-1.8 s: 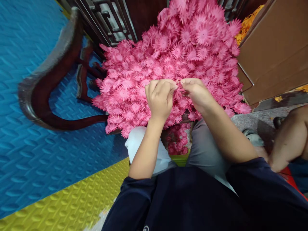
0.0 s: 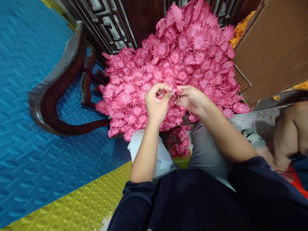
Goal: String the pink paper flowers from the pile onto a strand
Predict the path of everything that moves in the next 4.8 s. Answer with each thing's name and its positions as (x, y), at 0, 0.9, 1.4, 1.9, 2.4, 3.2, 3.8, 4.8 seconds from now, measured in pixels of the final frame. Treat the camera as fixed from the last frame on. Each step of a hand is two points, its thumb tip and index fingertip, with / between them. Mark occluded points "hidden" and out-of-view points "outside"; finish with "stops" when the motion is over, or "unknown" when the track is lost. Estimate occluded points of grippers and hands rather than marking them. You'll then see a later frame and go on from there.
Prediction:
pink paper flower stack: (175, 92) (178, 90) (175, 88) (176, 86) (173, 85) (173, 84) (178, 78) (171, 87)
pink paper flower: hidden hidden hidden hidden hidden (158, 84) (150, 77) hidden
left hand: (172, 88)/(170, 94) (177, 90)/(173, 91) (176, 90)/(172, 90) (172, 88)/(169, 92) (173, 85)/(170, 93) (160, 84)/(159, 92) (153, 79)/(148, 89) (172, 87)/(169, 89)
right hand: (174, 89)/(177, 92) (175, 84)/(179, 87) (173, 81)/(178, 91) (180, 76)/(182, 85) (175, 85)/(177, 88) (175, 80)/(179, 88) (180, 79)/(183, 84) (170, 89)/(173, 91)

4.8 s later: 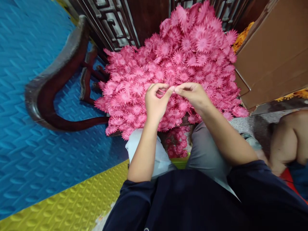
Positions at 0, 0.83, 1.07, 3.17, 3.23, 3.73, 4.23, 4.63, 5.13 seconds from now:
left hand: (174, 87)/(172, 90) (175, 90)/(172, 91) (174, 91)/(173, 91) (153, 84)/(154, 81) (155, 85)/(155, 82) (155, 87)/(156, 83) (164, 89)/(166, 87) (177, 88)/(176, 88) (172, 87)/(174, 88)
right hand: (173, 89)/(175, 91) (173, 88)/(175, 93) (172, 88)/(175, 93) (188, 100)/(191, 97) (187, 100)/(191, 96) (187, 97)/(189, 91) unknown

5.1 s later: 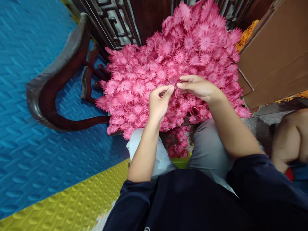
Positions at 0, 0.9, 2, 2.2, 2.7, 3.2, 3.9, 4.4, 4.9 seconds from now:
pink paper flower stack: (174, 81) (172, 80) (168, 81) (169, 82) (163, 81) (164, 86) (170, 78) (171, 77) (165, 85)
left hand: (174, 86)/(176, 87) (168, 85)/(171, 85) (168, 82)/(166, 84) (168, 81)/(168, 82) (138, 75)/(142, 82) (162, 86)/(165, 90) (131, 81)/(137, 85) (148, 83)/(139, 79) (165, 87)/(166, 89)
right hand: (176, 85)/(179, 87) (171, 83)/(175, 82) (168, 79)/(170, 87) (171, 76)/(172, 84) (173, 73)/(171, 81) (164, 82)/(169, 92) (174, 72)/(172, 85) (175, 76)/(175, 83) (165, 85)/(168, 88)

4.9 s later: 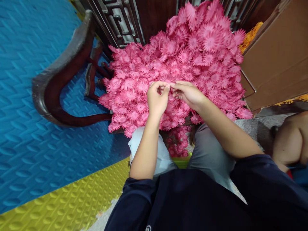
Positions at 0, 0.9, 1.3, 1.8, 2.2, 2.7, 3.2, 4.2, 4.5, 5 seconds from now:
pink paper flower stack: (169, 84) (180, 78) (167, 82) (168, 81) (167, 83) (167, 81) (168, 82) (164, 83) (167, 80) (180, 74)
left hand: (168, 86)/(170, 87) (124, 76)/(131, 80) (151, 80)/(146, 74) (169, 87)/(169, 87) (167, 88)/(169, 89) (164, 87)/(166, 88) (166, 85)/(168, 87) (160, 84)/(162, 89) (152, 85)/(150, 85) (133, 82)/(130, 77)
right hand: (169, 83)/(171, 87) (181, 81)/(182, 84) (174, 84)/(175, 87) (171, 84)/(172, 86) (170, 84)/(170, 87) (170, 82)/(169, 86) (172, 81)/(170, 85) (165, 84)/(171, 90) (172, 85)/(174, 88) (182, 77)/(182, 79)

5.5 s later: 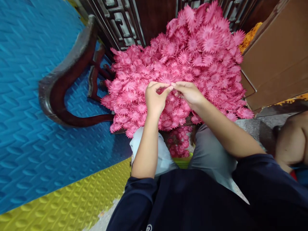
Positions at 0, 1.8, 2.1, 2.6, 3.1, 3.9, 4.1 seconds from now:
pink paper flower stack: (169, 83) (165, 85) (170, 80) (169, 84) (168, 84) (175, 76) (169, 81)
left hand: (170, 87)/(170, 87) (148, 83)/(150, 85) (132, 80)/(128, 78) (169, 88)/(170, 88) (168, 88)/(167, 90) unknown
right hand: (169, 84)/(171, 88) (167, 87)/(171, 89) (175, 83)/(176, 84) (170, 85)/(171, 87) (169, 86)/(170, 87) (183, 74)/(181, 78) (175, 79)/(177, 84)

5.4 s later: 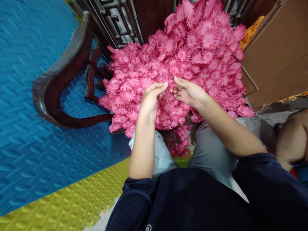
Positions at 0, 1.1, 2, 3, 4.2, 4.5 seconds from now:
pink paper flower stack: (167, 79) (167, 79) (168, 82) (171, 78) (172, 77) (175, 74)
left hand: (166, 83)/(166, 87) (163, 78)/(159, 80) (168, 86)/(168, 91) (134, 80)/(134, 84) (171, 81)/(169, 87) (144, 73)/(146, 81)
right hand: (173, 79)/(173, 82) (173, 81)/(172, 80) (171, 81)/(171, 80) (174, 76)/(176, 80) (176, 73)/(173, 78) (180, 70)/(176, 73)

